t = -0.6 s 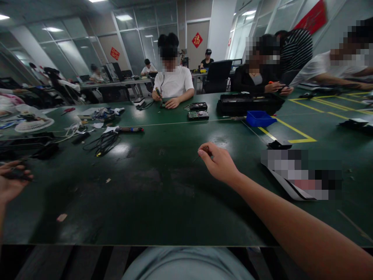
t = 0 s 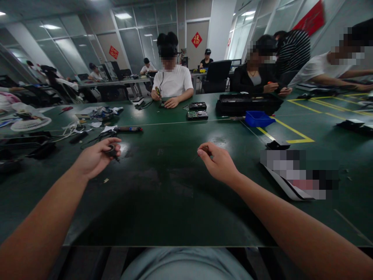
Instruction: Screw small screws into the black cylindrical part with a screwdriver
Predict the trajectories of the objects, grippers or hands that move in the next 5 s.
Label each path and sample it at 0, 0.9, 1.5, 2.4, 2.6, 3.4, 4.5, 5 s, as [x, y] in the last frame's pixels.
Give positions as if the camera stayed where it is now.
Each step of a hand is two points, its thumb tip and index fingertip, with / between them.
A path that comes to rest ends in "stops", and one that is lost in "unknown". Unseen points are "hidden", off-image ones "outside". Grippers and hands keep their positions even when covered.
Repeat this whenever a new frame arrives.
small red-handled screwdriver: [207, 152] [205, 152] [201, 151] [200, 155] [199, 156] [204, 148] [201, 155] [201, 155]
black cylindrical part: [111, 152] [184, 167] [181, 161] stops
left hand: [113, 148]/[120, 142] [185, 170]/[192, 164] [184, 165]/[187, 155] stops
right hand: [199, 151]/[199, 153] [199, 152]/[198, 153] [205, 145]/[202, 146] [201, 155]/[198, 155] [201, 153]/[198, 154] [209, 140]/[207, 144] [202, 149]/[200, 152] [203, 150]/[199, 147]

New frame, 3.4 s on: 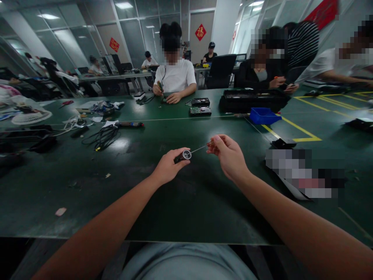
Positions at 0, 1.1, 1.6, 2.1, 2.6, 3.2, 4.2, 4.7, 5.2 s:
small red-handled screwdriver: [207, 145] [204, 151] [204, 151] [207, 146] [205, 148] [203, 153] [203, 153] [202, 154] [206, 147]
right hand: [213, 136]/[211, 141] [206, 146]/[203, 149] [207, 146]/[202, 144] [211, 137]/[208, 143] [208, 143]/[206, 145] [205, 152]/[201, 151] [205, 148]/[200, 149] [205, 149]/[201, 145] [211, 137]/[207, 144]

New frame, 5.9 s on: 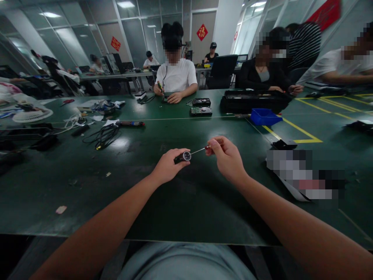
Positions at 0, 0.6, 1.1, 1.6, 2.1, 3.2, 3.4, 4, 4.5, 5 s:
small red-handled screwdriver: [206, 148] [203, 152] [204, 151] [204, 150] [208, 147] [206, 150] [204, 152] [206, 148] [212, 144] [213, 143]
black cylindrical part: [184, 157] [183, 158] [182, 157] [182, 157] [184, 157] [184, 159] [184, 160] [183, 158] [179, 147] [193, 157]
left hand: [188, 162]/[190, 151] [188, 163]/[190, 152] [187, 162]/[189, 151] [188, 163]/[190, 151] [188, 162]/[191, 151] [189, 164]/[191, 153] [189, 165]/[192, 154] [187, 162]/[189, 152] [187, 149]/[186, 145] [200, 162]/[197, 157]
right hand: [211, 140]/[208, 145] [205, 148]/[205, 151] [207, 147]/[202, 147] [207, 145]/[206, 143] [214, 137]/[211, 143] [208, 146]/[206, 148] [205, 148]/[203, 149] [208, 145]/[206, 146] [215, 140]/[213, 142] [217, 139]/[214, 141]

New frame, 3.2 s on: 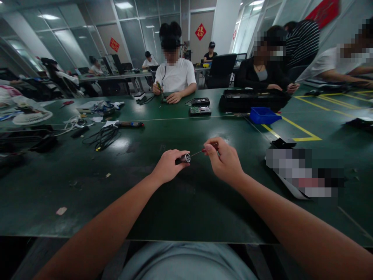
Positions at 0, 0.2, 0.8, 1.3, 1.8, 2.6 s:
small red-handled screwdriver: [205, 149] [203, 152] [205, 148] [210, 143] stops
black cylindrical part: [184, 159] [184, 160] [182, 158] [179, 147] [192, 157] [186, 154]
left hand: [188, 164]/[190, 153] [188, 165]/[191, 154] [187, 162]/[188, 152] [186, 149]/[185, 145] [199, 161]/[197, 156] [194, 157]/[192, 159]
right hand: [206, 146]/[204, 147] [204, 148]/[202, 149] [206, 144]/[205, 145] [214, 140]/[211, 141] stops

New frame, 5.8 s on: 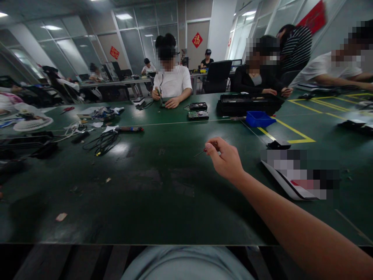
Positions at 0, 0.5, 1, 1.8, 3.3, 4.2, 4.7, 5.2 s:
small red-handled screwdriver: [206, 150] [205, 150] [204, 153] [201, 156] [201, 152] [200, 155] [201, 150] [205, 150]
black cylindrical part: hidden hidden [57, 159] [184, 161] stops
right hand: [207, 145]/[206, 147] [206, 145]/[205, 148] [204, 147]/[203, 149] [201, 150]/[201, 153] [206, 148]/[203, 149] [202, 151]/[200, 155] [205, 144]/[202, 148] [211, 140]/[208, 145]

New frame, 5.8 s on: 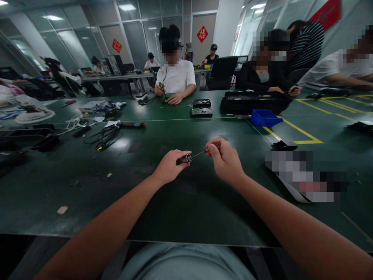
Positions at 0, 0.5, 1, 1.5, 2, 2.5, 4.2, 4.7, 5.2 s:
black cylindrical part: [185, 159] [182, 156] [182, 157] [180, 155] [178, 153] [117, 145] hidden hidden hidden
left hand: [188, 164]/[192, 153] [186, 161]/[188, 151] [189, 158]/[188, 155] [195, 162]/[190, 160] [186, 155]/[185, 156] [120, 139]/[124, 138] unknown

